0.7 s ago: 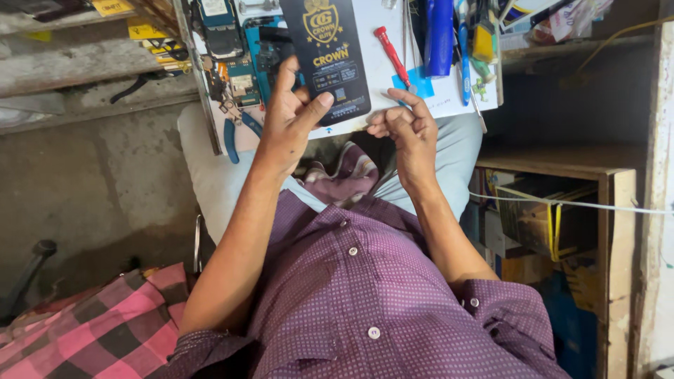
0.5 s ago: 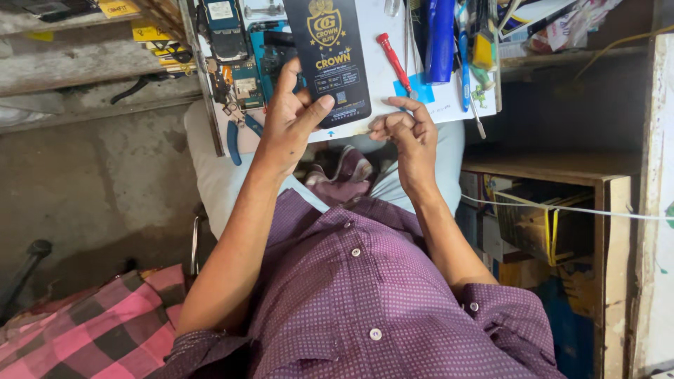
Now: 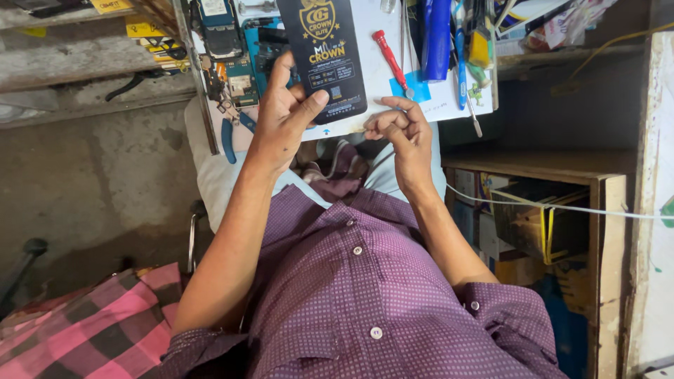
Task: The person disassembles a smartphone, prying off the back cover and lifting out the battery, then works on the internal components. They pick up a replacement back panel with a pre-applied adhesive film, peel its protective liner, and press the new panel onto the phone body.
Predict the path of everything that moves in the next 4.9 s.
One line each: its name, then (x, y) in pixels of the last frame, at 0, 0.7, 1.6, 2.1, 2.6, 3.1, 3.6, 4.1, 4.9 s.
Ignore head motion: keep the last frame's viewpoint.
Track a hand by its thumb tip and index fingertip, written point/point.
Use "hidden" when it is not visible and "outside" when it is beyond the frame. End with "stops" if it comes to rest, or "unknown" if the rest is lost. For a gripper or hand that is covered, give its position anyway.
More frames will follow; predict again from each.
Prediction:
smartphone with black Crown-branded film: (323, 49) (327, 51) (333, 58) (332, 55) (330, 59) (331, 61) (340, 64) (339, 68) (328, 68)
left hand: (327, 94)/(309, 49) (329, 96)/(311, 47) (330, 102)/(317, 57) (330, 103)/(316, 57) (329, 107)/(316, 61) (331, 109)/(317, 62) (337, 111)/(325, 63) (335, 114)/(322, 64) (326, 118)/(314, 68)

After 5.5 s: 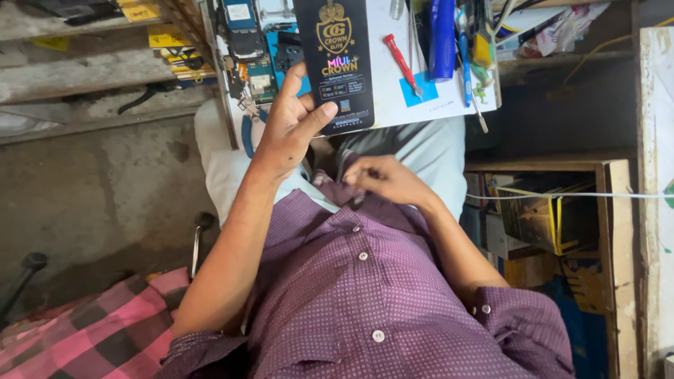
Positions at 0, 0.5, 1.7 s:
smartphone with black Crown-branded film: (337, 59) (314, 62) (319, 64)
left hand: (334, 105)/(322, 60) (314, 107)/(298, 61) (317, 104)/(304, 64)
right hand: (353, 178)/(348, 176) (306, 143)/(298, 121) (317, 152)/(314, 151)

